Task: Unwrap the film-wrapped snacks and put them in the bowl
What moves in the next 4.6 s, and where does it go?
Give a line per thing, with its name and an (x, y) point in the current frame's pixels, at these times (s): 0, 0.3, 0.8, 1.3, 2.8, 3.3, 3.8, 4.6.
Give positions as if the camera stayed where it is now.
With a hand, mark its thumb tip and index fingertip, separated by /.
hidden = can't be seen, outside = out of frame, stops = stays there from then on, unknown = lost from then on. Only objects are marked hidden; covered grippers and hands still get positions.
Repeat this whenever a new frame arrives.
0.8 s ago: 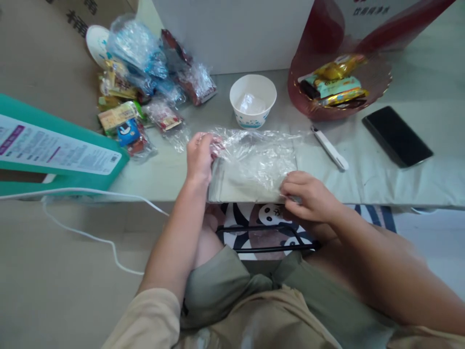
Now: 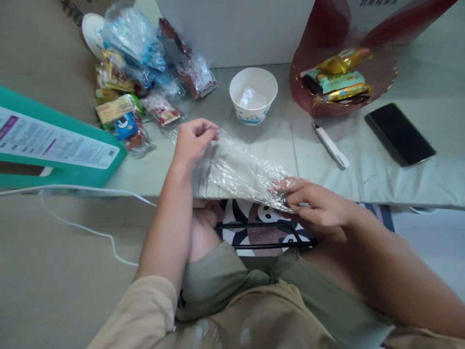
clear plastic film: (247, 173) (258, 176) (259, 151) (258, 157) (277, 159) (280, 153) (263, 190) (261, 167)
left hand: (212, 129)/(214, 128) (229, 148)/(226, 151) (229, 173)/(211, 168) (223, 141)/(218, 144) (266, 160)/(259, 161) (253, 167)/(263, 155) (260, 160)/(254, 165) (244, 149)/(243, 158)
right hand: (294, 212)/(306, 218) (302, 204)/(310, 206) (303, 165)/(304, 167) (306, 141)/(302, 153) (279, 157)/(288, 159) (285, 176)/(315, 132) (281, 176)/(282, 179) (294, 147)/(284, 166)

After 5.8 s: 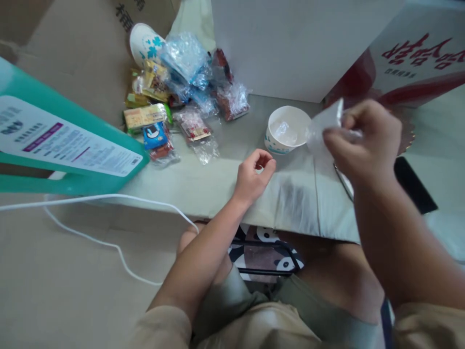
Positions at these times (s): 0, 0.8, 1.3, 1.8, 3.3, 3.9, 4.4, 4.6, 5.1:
red snack packets: (194, 126) (196, 130) (196, 121) (294, 179) (291, 183) (276, 164) (281, 169) (283, 170) (273, 159)
white utility knife: (343, 181) (343, 181) (343, 181) (343, 181) (343, 181) (345, 177) (294, 173) (292, 174) (300, 182)
left hand: (275, 161)/(272, 164) (267, 172)/(260, 180) (272, 188)/(271, 192) (294, 172)/(288, 168) (300, 189)/(297, 182) (281, 164)/(257, 154) (288, 169)/(269, 162) (291, 170)/(274, 162) (272, 156)/(252, 155)
right hand: (318, 135)/(336, 140) (191, 121)/(196, 118) (186, 126)/(198, 126) unknown

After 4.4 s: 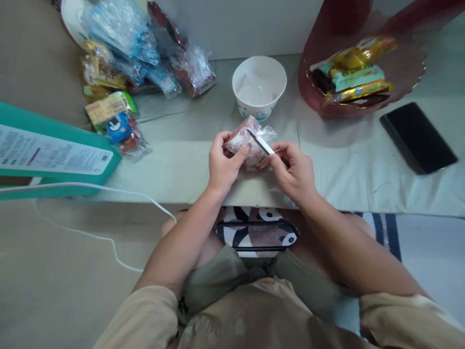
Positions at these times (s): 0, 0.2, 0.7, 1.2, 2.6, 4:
red snack packets: (251, 142) (252, 143) (240, 132) (262, 154) (263, 161) (269, 163)
clear plastic film: hidden hidden hidden hidden (239, 139) (245, 146)
white utility knife: (263, 144) (262, 146) (274, 155) (327, 141) (346, 149) (346, 149)
left hand: (252, 140)/(237, 137) (256, 142)/(242, 136) (232, 128)/(218, 131) (255, 155)/(246, 146) (234, 131)/(230, 142) unknown
right hand: (267, 155)/(266, 157) (266, 157)/(271, 159) (278, 162)/(284, 165) (327, 144)/(329, 136) (293, 157)/(288, 153) (259, 202)/(247, 204)

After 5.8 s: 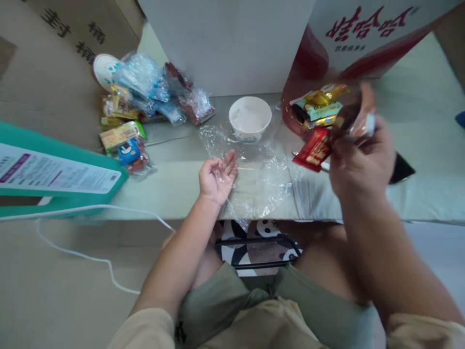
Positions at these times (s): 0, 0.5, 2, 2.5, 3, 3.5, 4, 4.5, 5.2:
red snack packets: (338, 131) hidden (299, 110) stops
clear plastic film: (251, 174) (257, 174) (254, 170) (255, 172) (257, 186) (254, 171) (246, 191) (245, 173) (250, 190)
left hand: (221, 160)/(218, 169) (220, 158)/(217, 168) (226, 155)/(221, 162) (217, 155)/(215, 158) (204, 147)/(210, 168) (214, 169)/(212, 154) (225, 185)/(229, 162) (216, 150)/(236, 157) (230, 159)/(238, 175)

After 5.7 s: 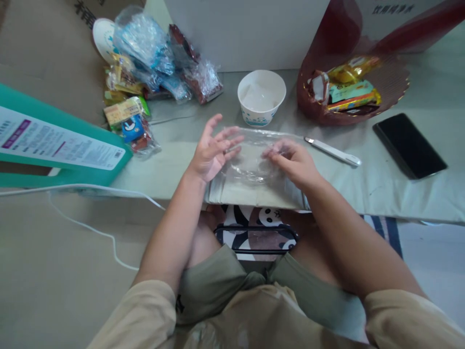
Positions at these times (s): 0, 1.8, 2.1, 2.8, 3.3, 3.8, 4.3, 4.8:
white utility knife: (333, 151) (333, 151) (333, 151) (333, 151) (333, 151) (326, 139) (287, 166) (337, 137)
blue snack packets: (140, 42) (140, 42) (140, 42) (198, 95) (250, 142) (255, 150) (255, 167) (261, 155)
left hand: (238, 146)/(230, 126) (211, 128)/(215, 137) (204, 126)/(207, 133) (209, 128)/(209, 135) (249, 140)/(254, 137) (256, 146)/(253, 141) (253, 154)/(257, 155) (252, 175)/(261, 142)

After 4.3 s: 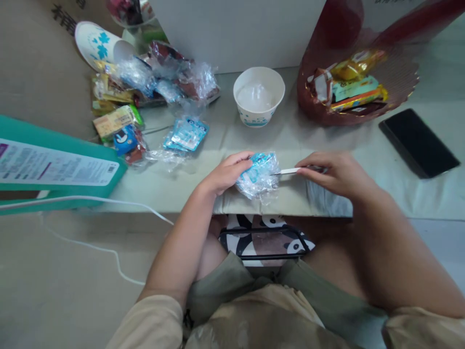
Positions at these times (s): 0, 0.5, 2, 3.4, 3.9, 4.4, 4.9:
white utility knife: (292, 172) (344, 139) stops
blue snack packets: (258, 174) (263, 161) (260, 173) (363, 101) stops
clear plastic film: hidden hidden (273, 139) (248, 152) (259, 156) (261, 168) (262, 163)
left hand: (255, 162)/(259, 161) (255, 185)/(263, 148) (247, 166)/(237, 175) (222, 135)/(223, 147) (230, 168)/(222, 153) (224, 165)/(221, 169) (216, 160)/(212, 168)
right hand: (296, 172)/(295, 173) (285, 172)/(286, 144) (276, 170)/(277, 151) (266, 207)/(261, 174) (291, 198)/(290, 200) (268, 205)/(266, 185) (314, 157)/(311, 158)

